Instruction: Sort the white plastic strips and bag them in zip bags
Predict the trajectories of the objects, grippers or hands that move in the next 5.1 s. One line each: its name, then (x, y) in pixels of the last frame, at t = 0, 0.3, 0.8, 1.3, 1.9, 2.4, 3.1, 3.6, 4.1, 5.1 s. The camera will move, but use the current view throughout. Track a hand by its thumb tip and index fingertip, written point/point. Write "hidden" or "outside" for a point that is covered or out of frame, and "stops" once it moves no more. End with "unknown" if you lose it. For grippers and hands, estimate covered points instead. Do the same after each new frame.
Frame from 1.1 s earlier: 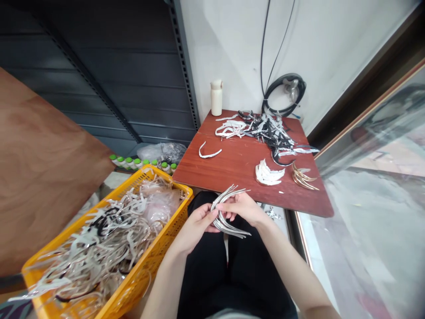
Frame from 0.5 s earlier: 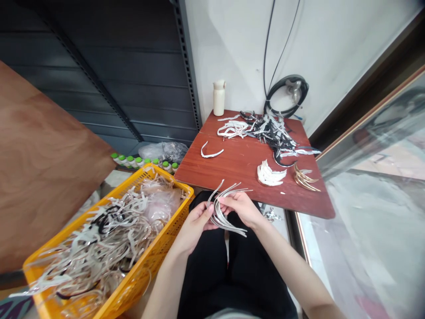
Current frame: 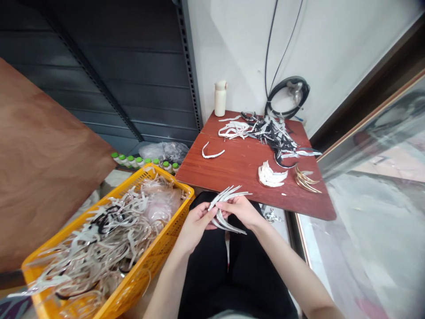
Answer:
bundle of white plastic strips: (218, 212) (218, 210) (219, 207) (219, 207) (217, 211) (195, 232) (180, 251) (176, 245) (219, 230) (258, 222)
clear zip bag: hidden hidden hidden hidden hidden hidden hidden hidden (158, 203) (203, 251)
left hand: (217, 207)/(219, 210) (219, 208)/(223, 209) (223, 209)/(227, 209) (217, 209)/(219, 216) (209, 214)/(214, 218) (190, 235)/(193, 239) (176, 255)/(181, 256) (162, 231)/(177, 231) (171, 200)/(171, 200) (172, 226)/(178, 222)
right hand: (217, 204)/(216, 207) (219, 204)/(215, 206) (215, 203)/(213, 201) (216, 202)/(217, 199) (208, 217)/(209, 204) (196, 235)/(185, 217) (183, 253)/(182, 253) (185, 241)/(187, 244) (221, 229)/(217, 226) (257, 221)/(252, 220)

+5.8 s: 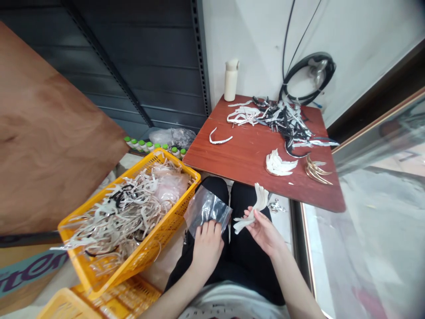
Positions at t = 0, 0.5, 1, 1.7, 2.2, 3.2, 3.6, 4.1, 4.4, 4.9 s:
bundle of white plastic strips: (256, 210) (251, 212) (237, 212) (233, 208) (232, 208) (230, 209) (234, 208) (231, 204) (230, 200) (237, 220)
clear zip bag: (209, 212) (208, 211) (207, 209) (205, 209) (205, 209) (205, 209) (206, 208) (207, 204) stops
left hand: (217, 235)/(220, 230) (221, 230)/(216, 227) (215, 232)/(215, 228) (219, 230)/(219, 223) (217, 229)/(218, 226) (212, 225)/(213, 229) (213, 224)/(217, 222) (211, 223)/(213, 215) (209, 217)/(211, 213) (209, 219)/(217, 211)
right hand: (254, 210)/(250, 208) (250, 212)/(246, 210) (237, 210)/(233, 209) (233, 207)/(229, 206) (232, 206)/(228, 206) (231, 207)/(227, 205) (234, 206)/(230, 205) (231, 202)/(225, 201) (231, 198)/(226, 197) (236, 219)/(231, 221)

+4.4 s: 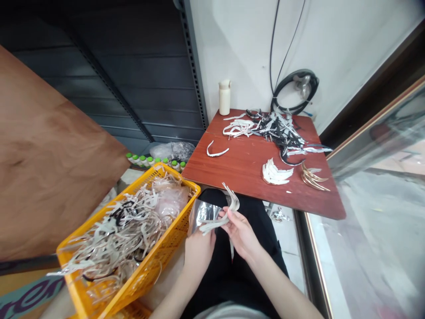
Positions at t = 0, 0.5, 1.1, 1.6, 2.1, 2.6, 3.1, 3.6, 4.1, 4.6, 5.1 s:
bundle of white plastic strips: (229, 214) (237, 233) (234, 235) (238, 228) (239, 229) (236, 230) (232, 226) (234, 228) (217, 232) (219, 229) (213, 223)
clear zip bag: (205, 217) (207, 215) (198, 210) (205, 205) (213, 204) (217, 205) (222, 210) (216, 216) (203, 216) (202, 217) (199, 226)
left hand: (210, 231)/(212, 227) (210, 234)/(217, 225) (200, 227)/(202, 218) (209, 221)/(214, 210) (214, 223)/(220, 210) (222, 228)/(230, 217) (234, 241)/(243, 228) (226, 255)/(241, 243) (212, 228)/(216, 220) (212, 228)/(217, 218) unknown
right hand: (229, 211)/(225, 210) (236, 232)/(231, 235) (232, 234)/(227, 236) (236, 230)/(233, 234) (236, 232)/(237, 238) (234, 231)/(234, 238) (232, 235)/(231, 238) (236, 234)/(232, 235) (214, 231)/(213, 233) (217, 234)/(219, 223) (216, 229)/(215, 223)

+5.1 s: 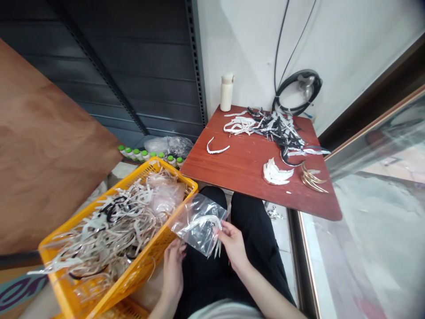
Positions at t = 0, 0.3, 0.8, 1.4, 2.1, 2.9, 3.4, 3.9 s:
bundle of white plastic strips: (212, 222) (209, 222) (210, 216) (214, 216) (214, 206) (206, 232) (205, 234) (207, 235)
clear zip bag: (199, 224) (202, 223) (201, 221) (199, 222) (203, 214) (204, 232) (205, 233) (208, 231)
right hand: (216, 228)/(214, 221) (212, 228)/(210, 224) (213, 225)/(209, 217) (217, 223)/(214, 212) (225, 211)/(225, 205) (218, 221)/(217, 212) (213, 224)/(213, 216) (217, 225)/(213, 218)

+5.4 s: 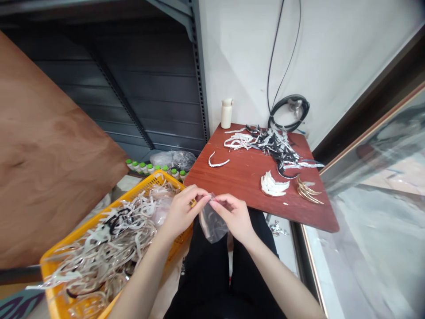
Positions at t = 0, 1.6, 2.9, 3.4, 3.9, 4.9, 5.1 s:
bundle of white plastic strips: (209, 222) (157, 221) outside hidden hidden hidden hidden
clear zip bag: (212, 220) (154, 209) outside hidden hidden hidden hidden
left hand: (208, 198)/(209, 200) (116, 204)/(124, 205) outside unknown
right hand: (213, 203)/(212, 203) (235, 194)/(231, 196) (129, 262)/(126, 263) (148, 262)/(147, 261) (167, 255)/(164, 255) (260, 195)/(256, 191) (256, 176)/(253, 172)

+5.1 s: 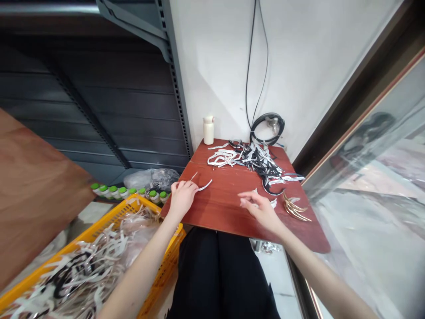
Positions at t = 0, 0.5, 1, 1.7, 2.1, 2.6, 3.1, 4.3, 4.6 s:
single curved white strip: (200, 189) (185, 200) stops
small bunch of white strips: (214, 160) (214, 160) (210, 160) (209, 215) (205, 223) (207, 228) (199, 226) (177, 238) (181, 233)
thin white plastic strip: hidden hidden hidden hidden hidden hidden hidden (233, 154) (218, 173)
left hand: (197, 189)/(198, 192) (181, 202)/(184, 201) (194, 215)/(196, 203) (209, 216)/(213, 214) (197, 222)/(201, 226) (201, 222)/(211, 224) (194, 222)/(203, 227) (174, 228)/(173, 239) (173, 224)/(183, 221)
right hand: (243, 201)/(239, 196) (217, 164)/(217, 163) (216, 164)/(214, 166) (215, 225)/(212, 218) (217, 212)/(216, 216) (210, 219)/(209, 219) (200, 222)/(203, 222) (237, 152)/(238, 152) (218, 169)/(224, 170)

